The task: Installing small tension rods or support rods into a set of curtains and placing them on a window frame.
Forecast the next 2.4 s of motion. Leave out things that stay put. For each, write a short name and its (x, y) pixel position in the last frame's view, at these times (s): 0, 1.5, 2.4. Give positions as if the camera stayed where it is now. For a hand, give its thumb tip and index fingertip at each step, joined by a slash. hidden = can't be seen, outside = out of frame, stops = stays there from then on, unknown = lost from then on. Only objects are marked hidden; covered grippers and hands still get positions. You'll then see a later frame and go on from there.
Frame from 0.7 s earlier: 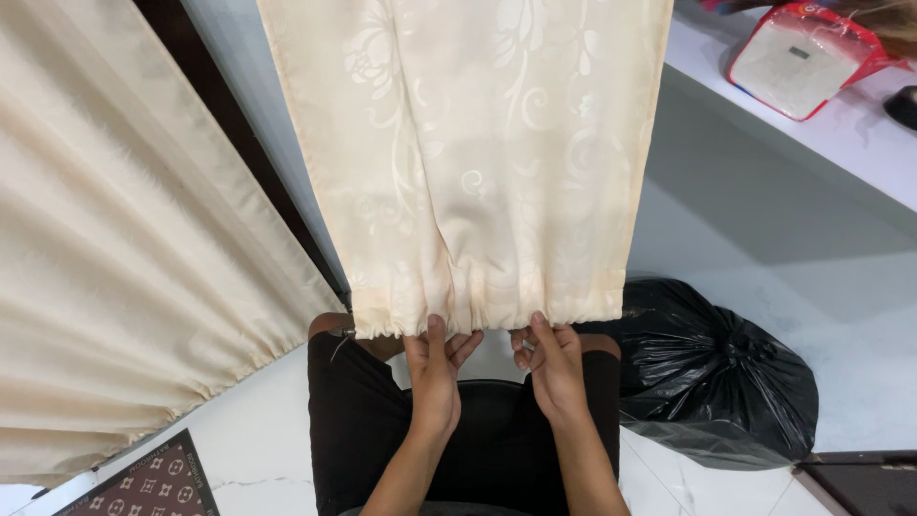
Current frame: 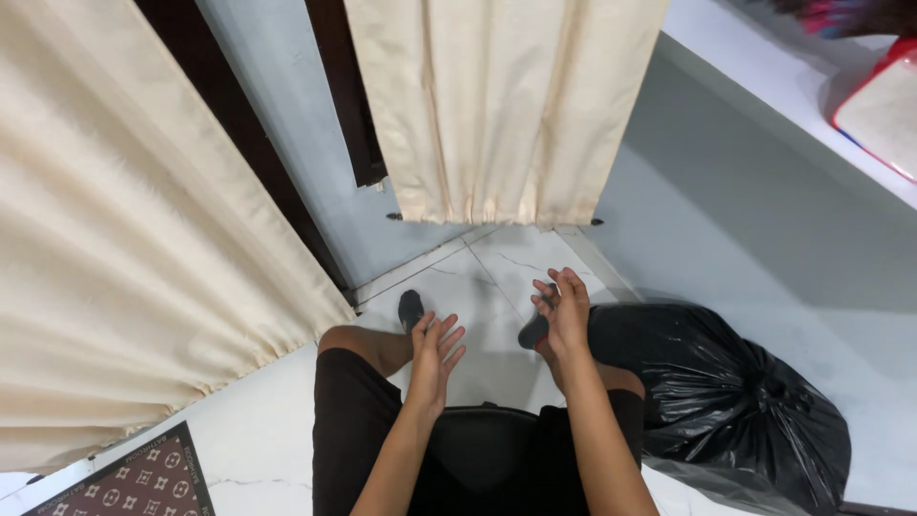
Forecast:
narrow cream curtain with rod in its hem: (499, 112) (429, 30) (415, 27)
left hand: (434, 322)/(432, 312) (397, 119)/(381, 132) (408, 150)/(400, 151)
right hand: (561, 275)/(562, 270) (481, 107)/(497, 101) (497, 130)/(496, 125)

